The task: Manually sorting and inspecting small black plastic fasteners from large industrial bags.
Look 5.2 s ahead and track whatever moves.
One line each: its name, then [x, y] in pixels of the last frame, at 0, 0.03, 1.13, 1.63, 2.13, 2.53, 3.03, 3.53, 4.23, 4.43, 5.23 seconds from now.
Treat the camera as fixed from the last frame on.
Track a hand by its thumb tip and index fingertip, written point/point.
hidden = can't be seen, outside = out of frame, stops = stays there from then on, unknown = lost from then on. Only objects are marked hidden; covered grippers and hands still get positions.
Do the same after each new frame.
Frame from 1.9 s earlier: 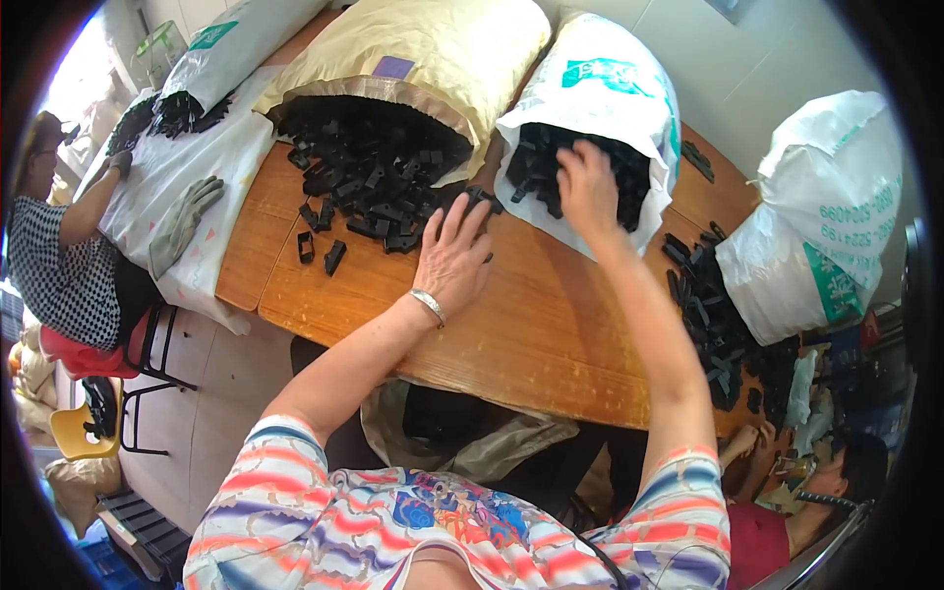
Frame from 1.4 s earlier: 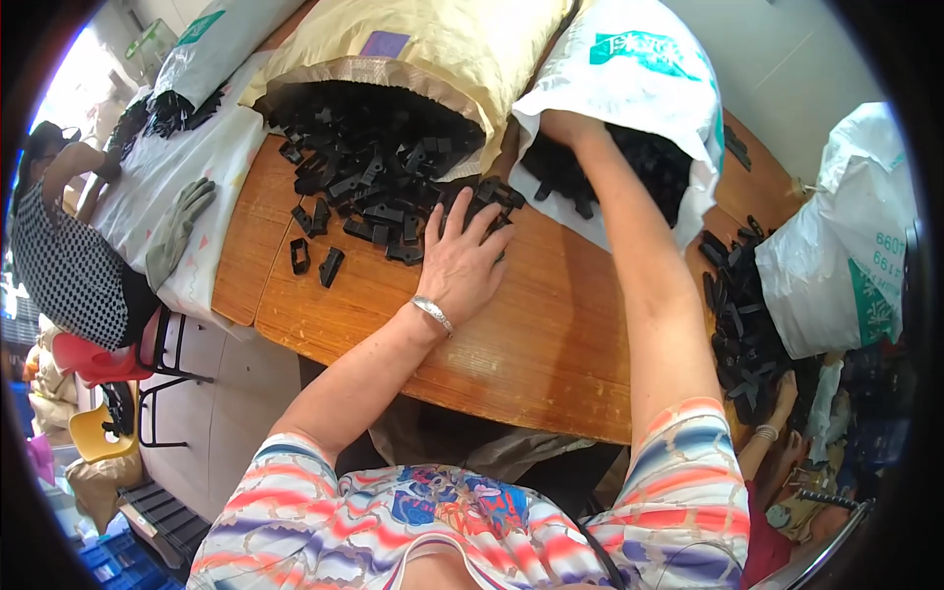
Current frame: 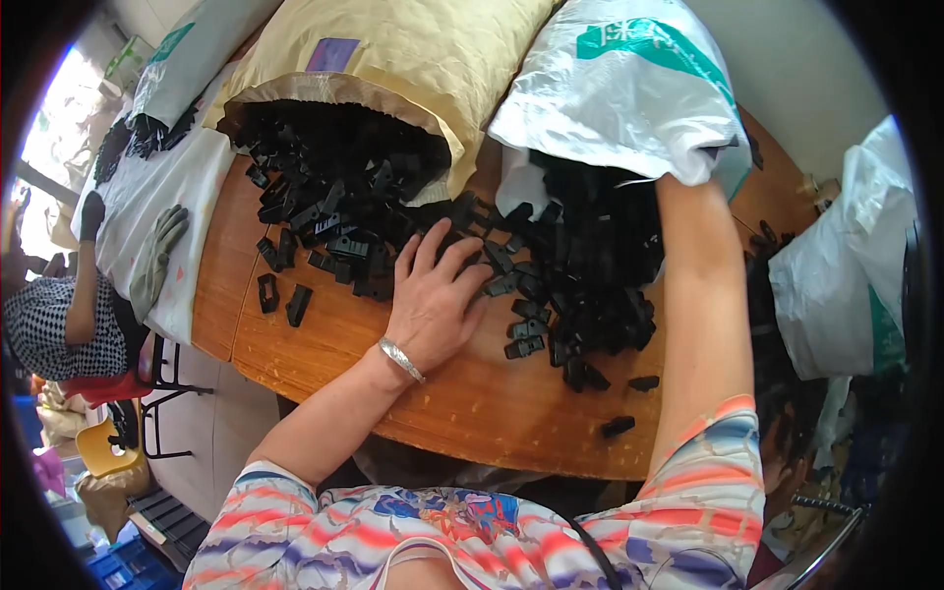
white woven sack with green print: [619, 96] [619, 97] [695, 150] [612, 385] stops
black plastic fastener frame: hidden hidden hidden hidden hidden [469, 358] [456, 362] [461, 362] [454, 380] [454, 382] [431, 366]
black plastic fastener insert: hidden hidden hidden hidden hidden [544, 355] [499, 371] [501, 358] [487, 356] [489, 357] [448, 384]
left hand: [478, 297]/[485, 273] [476, 296]/[484, 272] [479, 289]/[484, 268] [485, 269]/[489, 250] [452, 337]/[466, 322] [458, 361]/[470, 351] [440, 365]/[462, 345] [453, 367]/[458, 358] [453, 384]/[453, 382] [455, 386]/[451, 386] [427, 377]/[427, 357]
right hand: [605, 59]/[614, 37] [605, 66]/[614, 43] [635, 110]/[648, 84] [612, 155]/[639, 135] [528, 379]/[520, 369] [538, 353]/[543, 338] [502, 382]/[501, 362] [504, 368]/[505, 348] [488, 364]/[487, 345] [494, 371]/[495, 353] [460, 386]/[443, 376]

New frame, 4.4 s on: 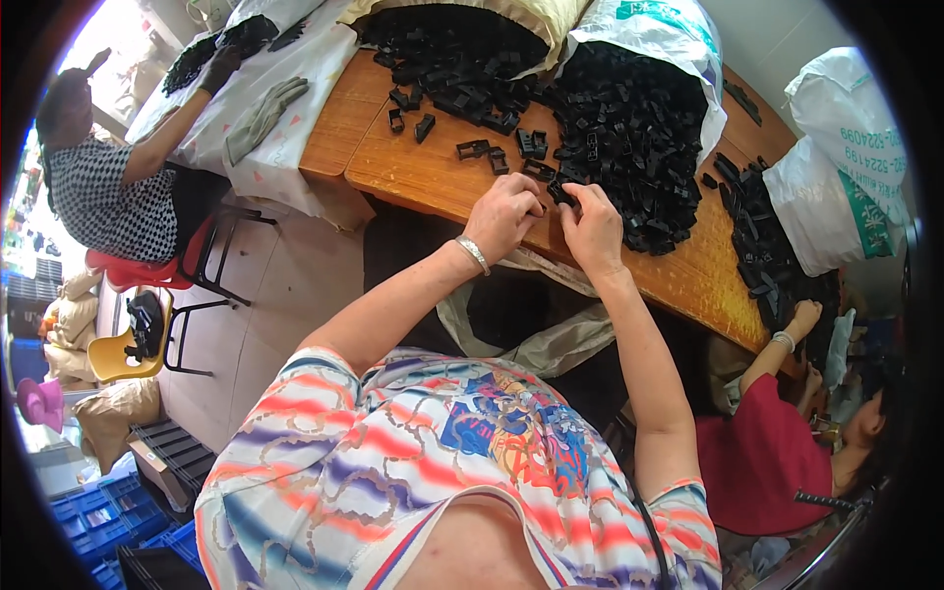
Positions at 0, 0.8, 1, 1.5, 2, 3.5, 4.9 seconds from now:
black plastic fastener frame: [534, 209] [513, 203] [511, 203] hidden hidden hidden hidden
black plastic fastener insert: [561, 192] [532, 205] [521, 207] hidden hidden hidden hidden
black plastic fastener frame: [499, 161] [499, 161] [499, 161] [511, 170] [523, 179] [514, 200] [518, 207]
black plastic fastener insert: hidden hidden hidden hidden [561, 184] [558, 225] [524, 209]
left hand: [534, 215]/[532, 211] [508, 214]/[510, 196] [507, 216]/[508, 197] [488, 181]/[511, 167] [521, 192]/[520, 172] [501, 194]/[521, 176] [516, 196]/[511, 192]
right hand: [564, 204]/[565, 188] [540, 210]/[530, 194] [534, 218]/[522, 197] [524, 292]/[520, 273] [563, 190]/[565, 180] [559, 236]/[564, 216] [533, 227]/[538, 212]

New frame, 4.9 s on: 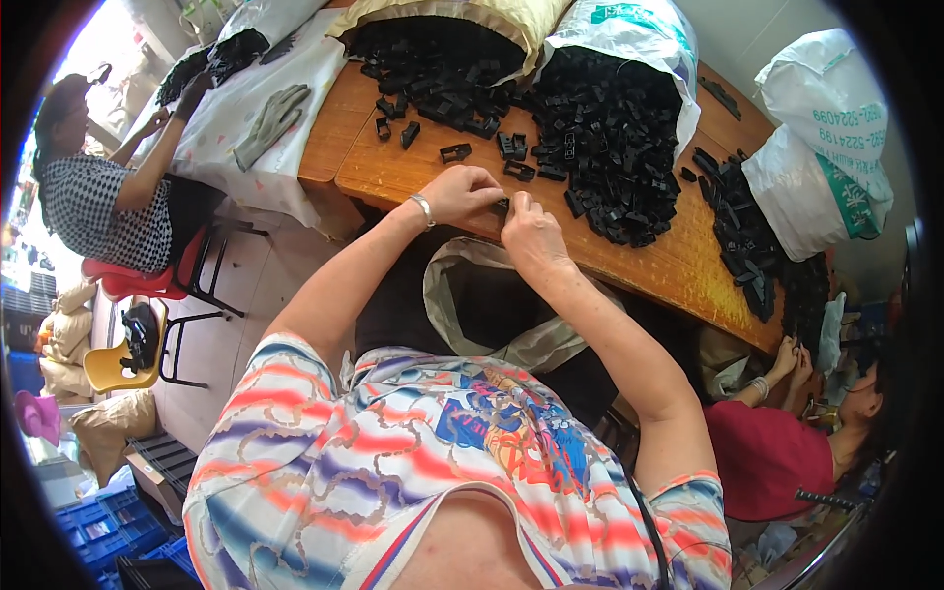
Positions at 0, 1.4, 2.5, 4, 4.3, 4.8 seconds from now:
black plastic fastener frame: [456, 152] [510, 202] [508, 201] hidden hidden hidden
black plastic fastener insert: hidden [548, 211] [519, 204] hidden hidden hidden
black plastic fastener frame: [518, 171] [518, 171] [518, 171] [518, 192] [519, 195] [507, 192]
black plastic fastener insert: hidden hidden hidden [552, 201] [550, 193] [515, 196]
right hand: [517, 225]/[521, 210] [547, 204]/[552, 206] [525, 213]/[528, 203] [546, 207]/[552, 186] [543, 204]/[552, 188] [525, 210]/[517, 187]

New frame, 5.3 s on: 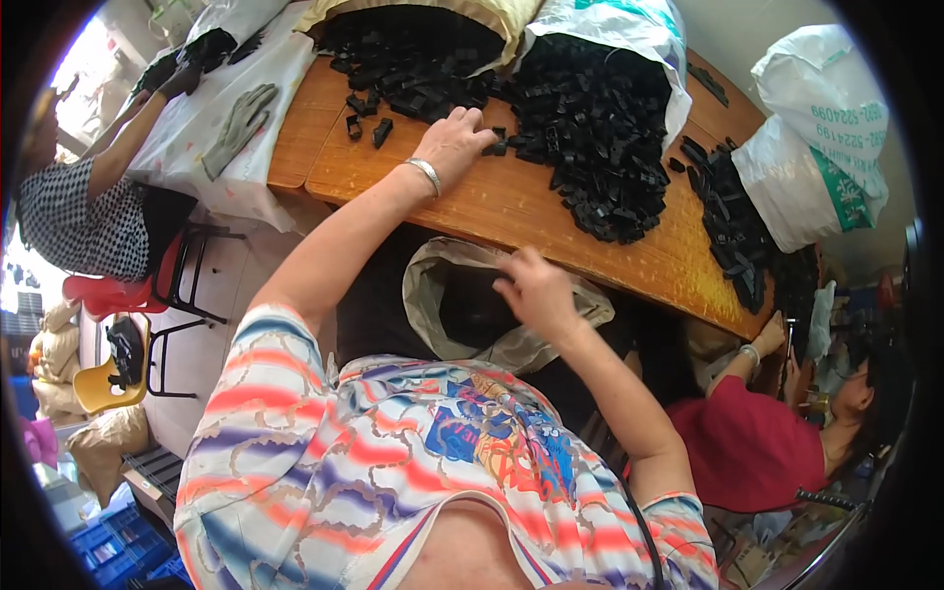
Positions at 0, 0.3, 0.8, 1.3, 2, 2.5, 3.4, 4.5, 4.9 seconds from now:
black plastic fastener frame: [485, 142] [497, 164] [481, 184] [486, 190] [475, 189] hidden hidden hidden hidden
black plastic fastener insert: hidden [562, 177] [519, 194] [524, 190] [483, 193] hidden hidden hidden hidden
black plastic fastener frame: [382, 133] [382, 133] [382, 133] [382, 133] [382, 133] [391, 128] [472, 188] [461, 186] hidden
black plastic fastener insert: hidden hidden hidden hidden hidden hidden [515, 187] [471, 190] hidden
black plastic fastener frame: [354, 128] [354, 128] [354, 128] [354, 128] [354, 128] [354, 128] [354, 128] [354, 128] [413, 153]
left hand: [473, 145]/[490, 136] [496, 167]/[492, 154] [477, 171]/[482, 163] [470, 194]/[478, 175] [470, 195]/[471, 178] [395, 133]/[386, 120] [475, 192]/[470, 170] [463, 196]/[463, 178] [406, 161]/[418, 140]
right hand: [504, 281]/[502, 265] [560, 186]/[559, 180] [528, 200]/[531, 188] [524, 197]/[528, 182] [489, 202]/[485, 181] [505, 291]/[499, 274] [520, 189]/[518, 174] [482, 197]/[475, 178] [501, 271]/[497, 256]

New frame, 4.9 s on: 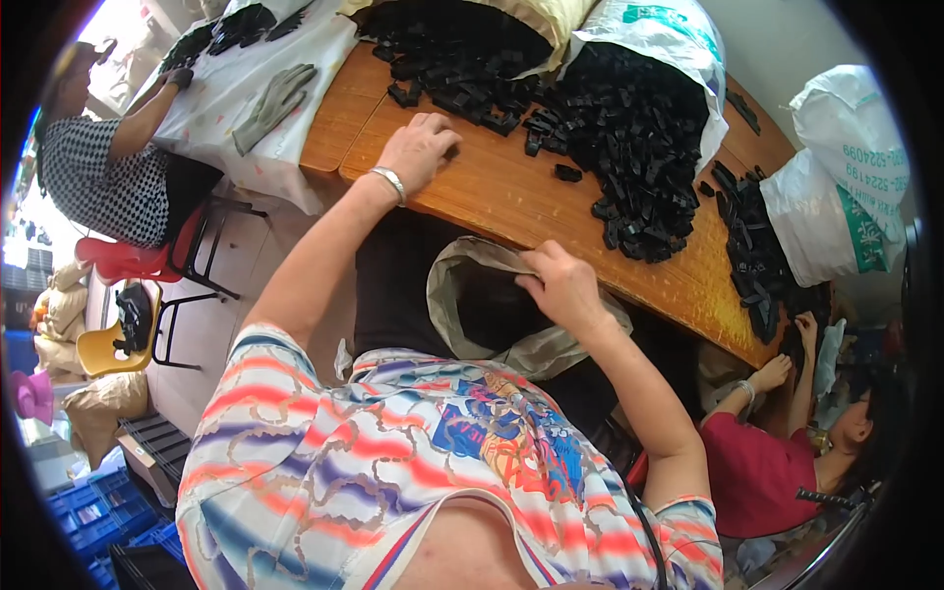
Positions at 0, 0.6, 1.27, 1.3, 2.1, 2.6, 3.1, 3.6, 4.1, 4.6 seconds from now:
black plastic fastener frame: [450, 149] [519, 186] [519, 187] [520, 187] [511, 187] [511, 192] hidden hidden hidden hidden
black plastic fastener insert: [568, 174] [565, 181] [558, 200] [558, 200] [523, 189] [517, 196] hidden hidden hidden hidden
black plastic fastener frame: hidden hidden hidden hidden hidden hidden hidden [518, 167] [524, 190] [523, 196]
black plastic fastener insert: hidden hidden hidden hidden hidden hidden [611, 234] [559, 220] [559, 224] [539, 202]
left hand: [442, 157]/[456, 137] [510, 193]/[512, 170] [506, 192]/[507, 174] [506, 192]/[507, 174] [507, 195]/[509, 179] [503, 200]/[504, 182] [494, 135]/[500, 117] [515, 164]/[499, 164] [516, 177]/[531, 175] [515, 199]/[516, 183]
right hand: [527, 277]/[525, 262] [553, 184]/[566, 169] [569, 198]/[561, 189] [568, 198]/[561, 189] [526, 196]/[526, 182] [523, 207]/[525, 183] [605, 239]/[614, 229] [556, 229]/[572, 213] [560, 233]/[568, 217] [536, 208]/[540, 190]

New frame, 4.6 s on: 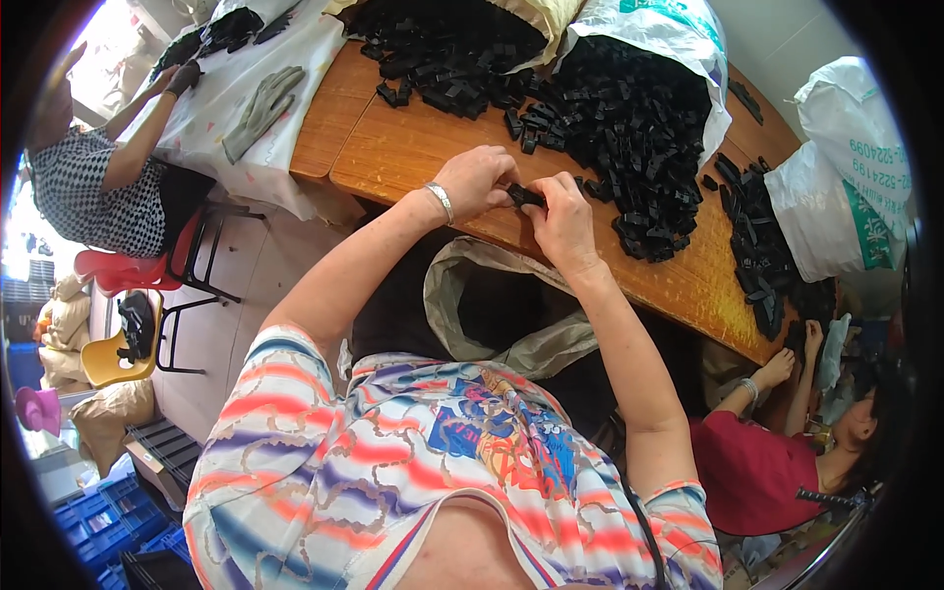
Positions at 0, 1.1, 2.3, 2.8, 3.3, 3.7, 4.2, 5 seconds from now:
black plastic fastener frame: hidden [511, 96] [511, 183] [507, 182] [501, 179] hidden hidden hidden
black plastic fastener insert: [573, 188] [573, 188] [556, 215] [525, 184] [507, 182] hidden hidden hidden
black plastic fastener frame: hidden hidden hidden hidden hidden [468, 104] [465, 104] [513, 175]
black plastic fastener insert: hidden hidden hidden hidden hidden hidden [524, 154] [552, 153]
left hand: [508, 196]/[508, 180] [498, 119]/[511, 114] [501, 188]/[506, 168] [502, 190]/[503, 172] [495, 186]/[497, 169] [455, 111]/[464, 94] [455, 121]/[471, 95] [508, 188]/[518, 161]
right hand: [530, 204]/[534, 186] [552, 233]/[559, 216] [560, 224]/[563, 210] [522, 188]/[523, 173] [519, 198]/[519, 186] [521, 255]/[529, 244] [537, 149]/[535, 142] [549, 179]/[545, 166]

